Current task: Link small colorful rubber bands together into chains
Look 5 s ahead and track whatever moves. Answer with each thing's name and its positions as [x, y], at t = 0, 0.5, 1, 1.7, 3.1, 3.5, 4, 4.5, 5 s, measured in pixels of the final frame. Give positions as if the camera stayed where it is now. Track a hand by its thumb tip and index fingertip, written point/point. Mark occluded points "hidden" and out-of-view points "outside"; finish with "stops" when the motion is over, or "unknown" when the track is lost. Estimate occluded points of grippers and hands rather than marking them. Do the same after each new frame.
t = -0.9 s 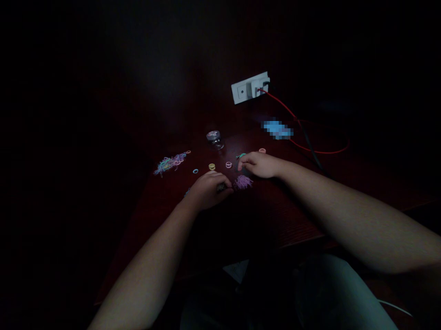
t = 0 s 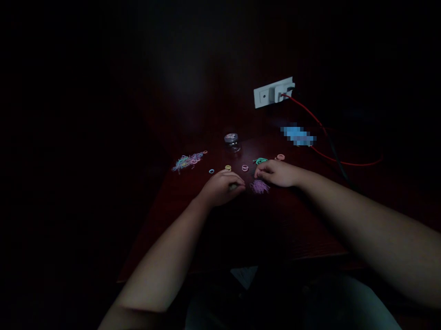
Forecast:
small pinkish rubber band link: hidden hidden [207, 164] [242, 171] [244, 173] [244, 172] [246, 175] [247, 177] [247, 178]
left hand: [244, 188]/[245, 188] [195, 173]/[194, 169] [206, 168]/[206, 167] [240, 173]/[237, 172] [241, 174]/[238, 174] [241, 175]/[239, 174] [242, 176]/[240, 175] [245, 180]/[243, 178] [246, 182]/[243, 179]
right hand: [258, 176]/[256, 180] [259, 174]/[256, 177] [261, 166]/[256, 170] [248, 178]/[246, 173] [249, 174]/[246, 177] [249, 181]/[242, 170] [249, 174]/[248, 174] stops

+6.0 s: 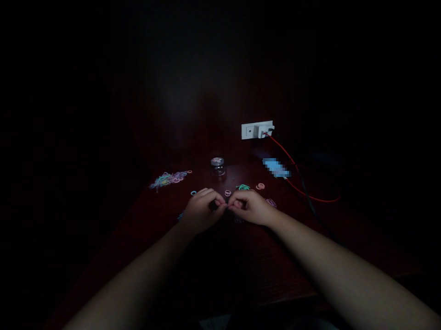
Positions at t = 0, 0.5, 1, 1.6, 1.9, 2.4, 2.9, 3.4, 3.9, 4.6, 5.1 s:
small yellowish rubber band link: hidden hidden hidden hidden hidden hidden hidden hidden hidden [188, 186] [229, 197]
left hand: [224, 205]/[223, 205] [226, 204]/[222, 206] [226, 204]/[221, 205] [225, 206]/[224, 207] [219, 203]/[219, 204] [218, 202]/[218, 203] [216, 201]/[216, 203] [201, 192]/[201, 191] [176, 191]/[165, 189] [185, 187]/[186, 185] [227, 200]/[223, 190]
right hand: [231, 209]/[231, 210] [229, 209]/[232, 209] [229, 208]/[230, 207] [237, 203]/[235, 205] [241, 203]/[237, 204] [243, 205]/[239, 206] [245, 211]/[241, 212] [244, 203]/[240, 206] [242, 198]/[239, 201] [239, 199]/[236, 200] [232, 203]/[229, 197]

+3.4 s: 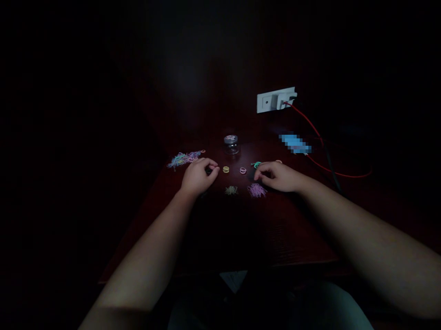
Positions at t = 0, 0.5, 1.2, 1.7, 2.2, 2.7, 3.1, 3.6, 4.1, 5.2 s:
small yellowish rubber band link: hidden hidden [205, 164] [246, 172] [245, 174] [245, 168] [244, 175] stops
left hand: [218, 169]/[217, 168] [193, 169]/[182, 168] [201, 165]/[202, 163] [245, 176]/[241, 166] [242, 176]/[239, 167] [243, 171]/[243, 167] [239, 177]/[239, 169] [245, 181]/[246, 174] [244, 177]/[247, 177] [244, 176]/[246, 177]
right hand: [262, 180]/[257, 182] [259, 175]/[257, 177] [257, 175]/[253, 176] [250, 178]/[247, 173] [249, 176]/[248, 177] [250, 174]/[248, 176] [251, 176]/[251, 179] [251, 176]/[252, 180] [251, 176]/[252, 180] [249, 185]/[249, 177]

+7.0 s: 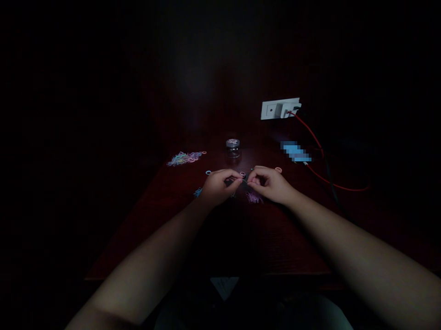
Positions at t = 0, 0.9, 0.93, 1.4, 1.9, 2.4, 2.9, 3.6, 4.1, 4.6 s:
small yellowish rubber band link: [245, 180] [244, 180] [244, 180] [244, 182] [244, 183] [245, 182] [245, 182] [227, 185] [229, 189] hidden
left hand: [241, 180]/[243, 179] [241, 181]/[242, 181] [241, 181]/[242, 181] [240, 180]/[242, 182] [242, 182]/[243, 183] [242, 184]/[244, 184] [242, 184]/[244, 185] [225, 185]/[227, 186] [226, 190]/[230, 190] [225, 195]/[234, 188]

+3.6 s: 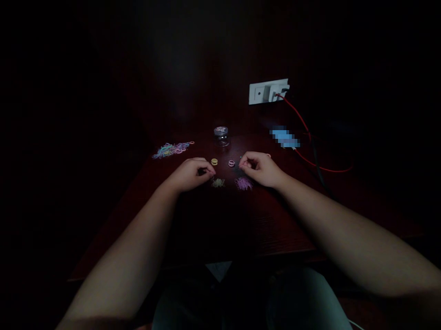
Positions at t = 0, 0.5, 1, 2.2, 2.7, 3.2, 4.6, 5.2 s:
left hand: [213, 174]/[216, 176] [215, 179]/[219, 179] [215, 185]/[224, 177] [186, 158]/[179, 151] [187, 157]/[180, 154] [186, 157]/[177, 149] unknown
right hand: [240, 168]/[241, 169] [240, 168]/[241, 170] [239, 170]/[240, 171] [240, 166]/[242, 169] [241, 165]/[243, 168] [242, 164]/[243, 168] [244, 160]/[245, 163] [257, 150]/[251, 152]

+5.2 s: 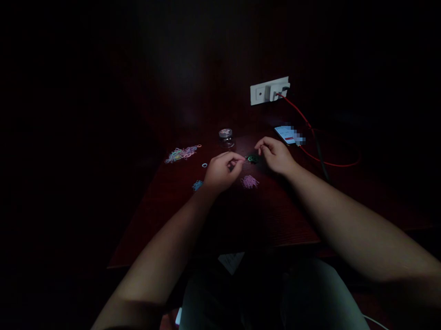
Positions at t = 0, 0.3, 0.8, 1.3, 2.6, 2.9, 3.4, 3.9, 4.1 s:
small pale blue rubber band link: [246, 160] [243, 159] [243, 161] [245, 162] [245, 164] [246, 165] [245, 169] [248, 173] [248, 174]
left hand: [241, 161]/[243, 161] [237, 161]/[240, 160] [238, 162]/[241, 159] [241, 165]/[243, 161] [242, 169]/[242, 167] [242, 169]/[242, 168] [243, 171]/[243, 171] [244, 176]/[244, 176] [244, 176]/[244, 176]
right hand: [261, 150]/[255, 152] [255, 164]/[250, 165] [248, 165]/[247, 165] [249, 165]/[248, 165] [249, 163]/[250, 163] [249, 166]/[248, 164] [248, 170]/[248, 170] [253, 169]/[253, 169] [252, 173]/[251, 172]

